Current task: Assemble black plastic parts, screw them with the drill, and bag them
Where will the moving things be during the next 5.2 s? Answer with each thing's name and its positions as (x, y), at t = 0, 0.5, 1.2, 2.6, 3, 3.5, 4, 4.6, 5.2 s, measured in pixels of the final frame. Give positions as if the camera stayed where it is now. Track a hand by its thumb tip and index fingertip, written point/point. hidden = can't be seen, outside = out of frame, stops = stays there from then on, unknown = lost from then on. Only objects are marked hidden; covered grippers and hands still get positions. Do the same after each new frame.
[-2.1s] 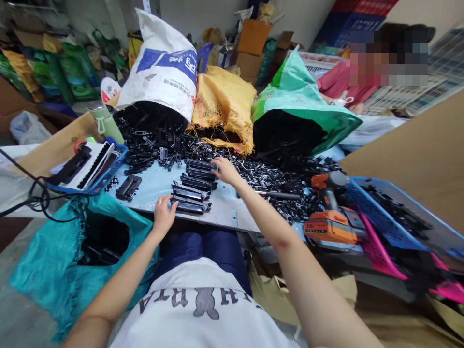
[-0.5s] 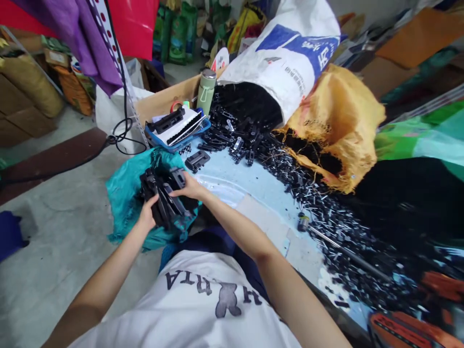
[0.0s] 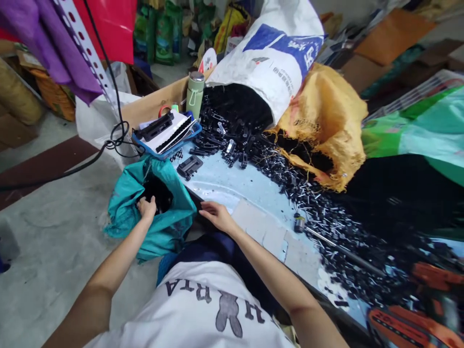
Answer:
short black plastic link: hidden hidden (262, 208) (248, 208) (266, 215) (272, 218) (279, 213) (265, 212) (253, 211)
black plastic channel housing: hidden hidden hidden (270, 214) (273, 225) (279, 220) (280, 214) (264, 224) (273, 220)
right hand: (200, 212)/(200, 205) (226, 218)/(220, 213) (317, 149)/(309, 150) (271, 218)/(275, 206) (290, 216)/(273, 204) (289, 224)/(280, 208) (287, 221)/(283, 204) (367, 208)/(362, 205) (314, 252)/(297, 234)

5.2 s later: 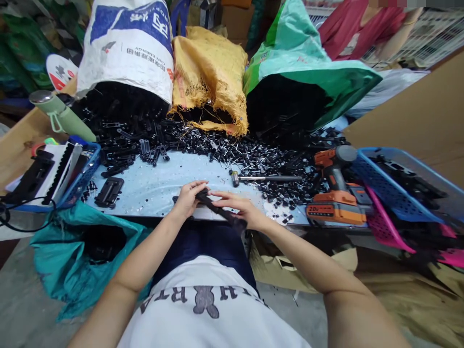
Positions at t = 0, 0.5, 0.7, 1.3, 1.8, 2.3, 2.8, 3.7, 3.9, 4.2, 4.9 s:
short black plastic link: (178, 200) (176, 200) (175, 199) (172, 201) (175, 199) (192, 207) (192, 207) (192, 207) (192, 207) hidden hidden
black plastic channel housing: (201, 195) (195, 200) (194, 199) (192, 202) (193, 199) (199, 196) (199, 196) (201, 197) (199, 196) (207, 197) (213, 214)
long black plastic arm: (223, 212) (224, 216) (219, 209) (215, 204) (215, 201) (214, 199) (214, 199) (214, 199) (214, 199) (212, 200) (192, 188)
left hand: (204, 183)/(206, 182) (205, 205)/(209, 196) (204, 206)/(208, 197) (207, 213)/(204, 196) (209, 205)/(205, 190) (181, 150)/(183, 148) (175, 178)/(176, 177) (181, 199)/(185, 193) (181, 199)/(186, 192) (205, 207)/(205, 191) (205, 219)/(213, 192)
right hand: (225, 207)/(215, 198) (223, 220)/(225, 214) (219, 214)/(224, 210) (216, 210)/(221, 206) (220, 206)/(223, 201) (218, 163)/(219, 161) (226, 168)/(225, 167) (215, 190)/(217, 191) (214, 194)/(214, 193) (219, 205)/(219, 192) (210, 178)/(199, 174)

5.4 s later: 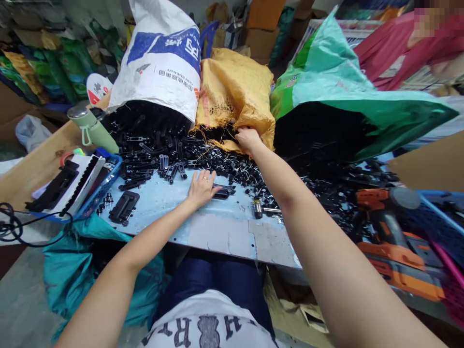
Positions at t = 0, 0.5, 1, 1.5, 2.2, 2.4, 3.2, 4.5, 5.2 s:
short black plastic link: hidden hidden (194, 205) (217, 224) (222, 221) (223, 219) (211, 243) (241, 257) hidden
black plastic channel housing: hidden hidden (237, 234) (234, 228) (229, 221) (228, 221) (237, 236) (242, 233) (241, 234)
left hand: (219, 187)/(214, 172) (164, 163)/(159, 161) (196, 208)/(196, 199) (221, 228)/(223, 215) (223, 222)/(227, 208) (225, 222)/(230, 210) (213, 241)/(206, 246) (233, 260)/(229, 236) (179, 180)/(174, 178)
right hand: (240, 141)/(239, 141) (242, 141)/(239, 137) (241, 237)/(243, 223) (231, 225)/(225, 210) (232, 228)/(229, 207) (229, 231)/(228, 208) (238, 253)/(230, 229) (263, 267)/(257, 250) (334, 228)/(333, 213)

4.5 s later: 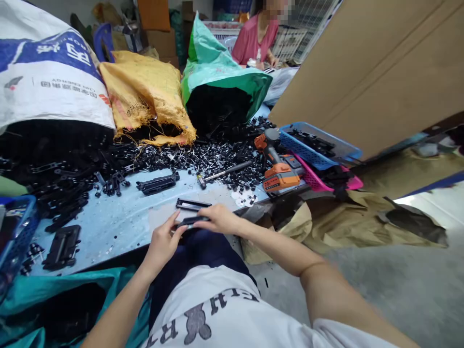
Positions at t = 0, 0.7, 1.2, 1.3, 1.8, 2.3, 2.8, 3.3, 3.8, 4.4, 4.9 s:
black plastic channel housing: (193, 206) (192, 208) (186, 203) (183, 204) (181, 206) (190, 213) (194, 206) stops
short black plastic link: hidden hidden (119, 188) (125, 197) (161, 197) (170, 212) (165, 219) (168, 215) (159, 220) hidden hidden
left hand: (184, 227)/(179, 213) (118, 189)/(112, 190) (108, 185)/(110, 188) (115, 188)/(122, 191) (154, 201)/(160, 195) (174, 220)/(168, 204) (165, 224)/(165, 224) (164, 222)/(163, 223) (128, 186)/(123, 187) (128, 201)/(121, 196) (128, 198)/(123, 195)
right hand: (202, 217)/(202, 211) (238, 169)/(240, 161) (178, 198)/(176, 193) (175, 196)/(173, 194) (173, 197)/(171, 191) (195, 215)/(181, 210) (170, 214)/(169, 215) (170, 218)/(172, 213) (158, 221)/(162, 217) (317, 144)/(328, 134) (189, 186)/(188, 179)

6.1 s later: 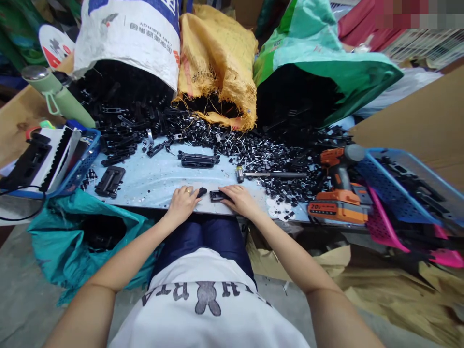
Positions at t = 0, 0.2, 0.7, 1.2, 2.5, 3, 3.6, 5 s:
black plastic channel housing: (221, 196) (222, 191) (214, 192) (213, 183) (207, 191) (201, 192) (202, 194) (206, 194)
short black plastic link: (200, 193) (205, 193) (200, 187) (203, 187) hidden hidden (186, 195) (195, 205)
long black plastic arm: hidden hidden hidden hidden hidden (246, 181) (237, 198) (236, 199)
left hand: (198, 201)/(198, 190) (204, 199)/(204, 188) (200, 191)/(202, 184) (205, 189)/(206, 178) (201, 194)/(205, 184) (223, 187)/(220, 193) (223, 212)/(216, 190) (185, 177)/(182, 174)
right hand: (222, 202)/(219, 189) (220, 195)/(219, 184) (215, 200)/(214, 188) (215, 192)/(210, 178) (280, 128)/(276, 126) (240, 189)/(240, 182) (232, 208)/(235, 205) (231, 161)/(228, 159)

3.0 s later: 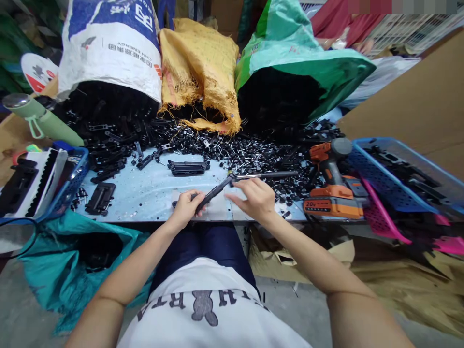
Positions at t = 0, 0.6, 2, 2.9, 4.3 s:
black plastic channel housing: (188, 200) (192, 201) (196, 201) (195, 201) (219, 265)
short black plastic link: hidden (176, 204) (185, 214) (185, 214) (202, 268)
long black plastic arm: (215, 191) (217, 206) (211, 209) (211, 209) (225, 269)
left hand: (210, 193)/(208, 199) (214, 218)/(207, 196) (173, 187)/(171, 183) (177, 204)/(179, 198) (187, 246)/(203, 248)
right hand: (226, 194)/(227, 186) (223, 214)/(227, 209) (219, 165)/(216, 163) (211, 201)/(211, 197) (236, 246)/(222, 249)

